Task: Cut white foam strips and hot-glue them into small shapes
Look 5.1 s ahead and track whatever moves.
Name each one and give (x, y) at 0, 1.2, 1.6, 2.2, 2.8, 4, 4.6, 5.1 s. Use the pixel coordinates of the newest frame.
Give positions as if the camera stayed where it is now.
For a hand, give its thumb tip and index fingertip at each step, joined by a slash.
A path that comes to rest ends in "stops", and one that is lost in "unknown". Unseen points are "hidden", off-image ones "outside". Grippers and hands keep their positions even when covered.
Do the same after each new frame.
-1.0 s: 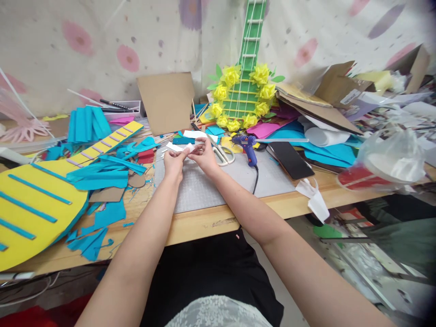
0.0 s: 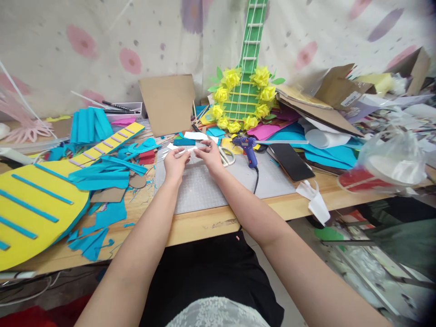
left hand: (190, 151)/(184, 149) (191, 152)/(175, 154) (189, 148)/(181, 149) (188, 150)/(180, 150) (186, 151)/(174, 152) (189, 152)/(177, 152) (187, 152)/(172, 153) (185, 151)/(171, 153)
right hand: (193, 149)/(201, 144) (188, 157)/(197, 142) (189, 155)/(199, 141) (189, 152)/(197, 142) (189, 154)/(196, 144) (189, 155)/(199, 147) (222, 158)/(229, 157) (242, 153)/(248, 155)

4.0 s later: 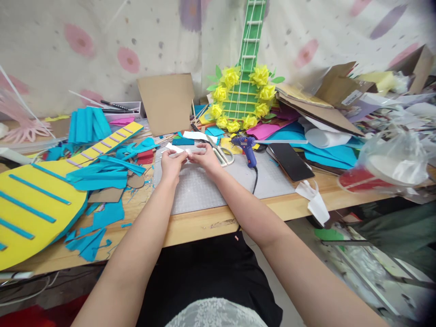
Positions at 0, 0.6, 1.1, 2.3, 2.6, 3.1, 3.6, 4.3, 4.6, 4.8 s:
blue hot glue gun: (246, 146) (246, 146) (245, 144) (211, 150) (209, 150) (210, 149) (211, 147) stops
right hand: (187, 155)/(197, 147) (221, 157)/(228, 157) (241, 153)/(247, 154) (205, 156)/(207, 153) (204, 157)/(206, 152) (204, 156)/(207, 153) (205, 154)/(207, 152) stops

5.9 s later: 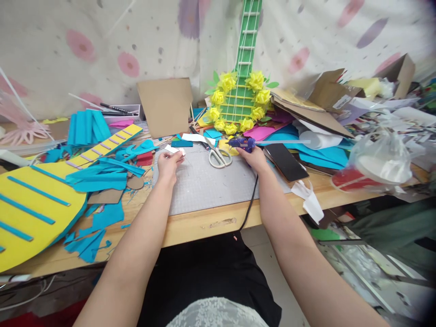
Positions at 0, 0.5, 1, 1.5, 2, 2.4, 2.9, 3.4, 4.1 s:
right hand: (237, 148)/(241, 150) (234, 162)/(245, 162) (183, 157)/(191, 148) (186, 157)/(193, 148) (186, 156)/(192, 150) (185, 158)/(191, 149) (185, 157)/(190, 151) (185, 158)/(191, 150) (188, 158)/(195, 150)

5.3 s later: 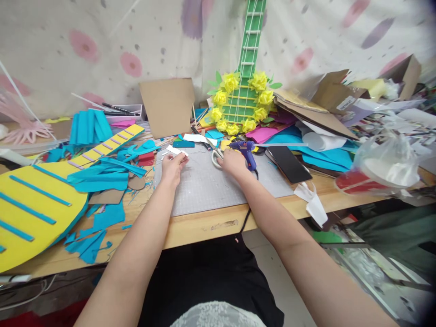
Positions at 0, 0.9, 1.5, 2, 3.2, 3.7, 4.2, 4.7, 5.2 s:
white-handled scissors: (215, 152) (205, 163) (205, 163) (206, 162) (208, 163) (213, 157) (222, 156) stops
left hand: (185, 153)/(173, 155) (185, 152)/(173, 153) (185, 151)/(174, 153) (186, 151)/(175, 154) (185, 151)/(175, 153) (185, 152)/(175, 154) (188, 152)/(177, 154) (192, 153)/(180, 153) (186, 144)/(183, 150)
right hand: (218, 158)/(225, 156) (203, 177)/(209, 164) (203, 173)/(211, 164) (205, 171)/(212, 165) (206, 168)/(213, 165) (216, 158)/(219, 154) (193, 159)/(192, 161) stops

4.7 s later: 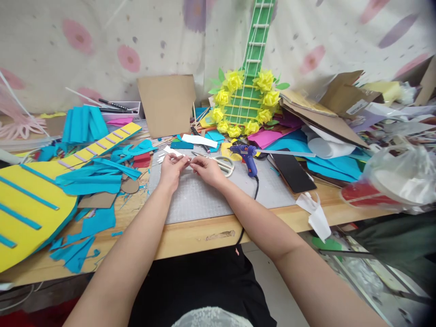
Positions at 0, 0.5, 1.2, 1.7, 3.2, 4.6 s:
blue hot glue gun: (246, 153) (246, 153) (246, 153) (245, 152) (213, 157) (215, 157)
left hand: (189, 157)/(176, 156) (183, 147)/(180, 153) (187, 156)/(174, 155) (182, 154)/(170, 155) (186, 158)/(175, 155) (188, 159)/(181, 156)
right hand: (191, 165)/(190, 168) (192, 163)/(191, 167) (194, 163)/(196, 161) (241, 164)/(250, 162) (208, 163)/(214, 169) (209, 162)/(215, 169)

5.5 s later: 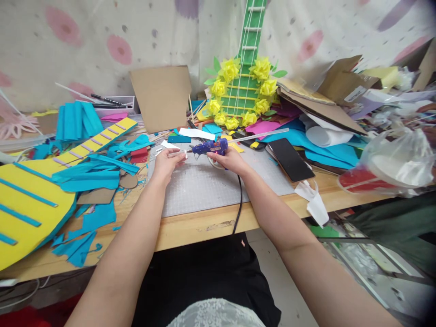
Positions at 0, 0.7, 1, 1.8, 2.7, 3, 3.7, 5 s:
blue hot glue gun: (213, 148) (215, 145) (214, 148) (242, 136) (241, 142) stops
left hand: (187, 154)/(180, 150) (188, 154)/(181, 151) (187, 154)/(180, 150) (178, 148)/(171, 151) (181, 148)/(170, 154) (184, 145)/(175, 153) (187, 150)/(172, 150) (189, 146)/(188, 149)
right hand: (206, 153)/(210, 156) (209, 151)/(212, 154) (208, 153)/(213, 157) (235, 140)/(238, 144) (194, 158)/(198, 155) (181, 155)/(185, 157) (182, 159)/(186, 161) (185, 153)/(186, 158)

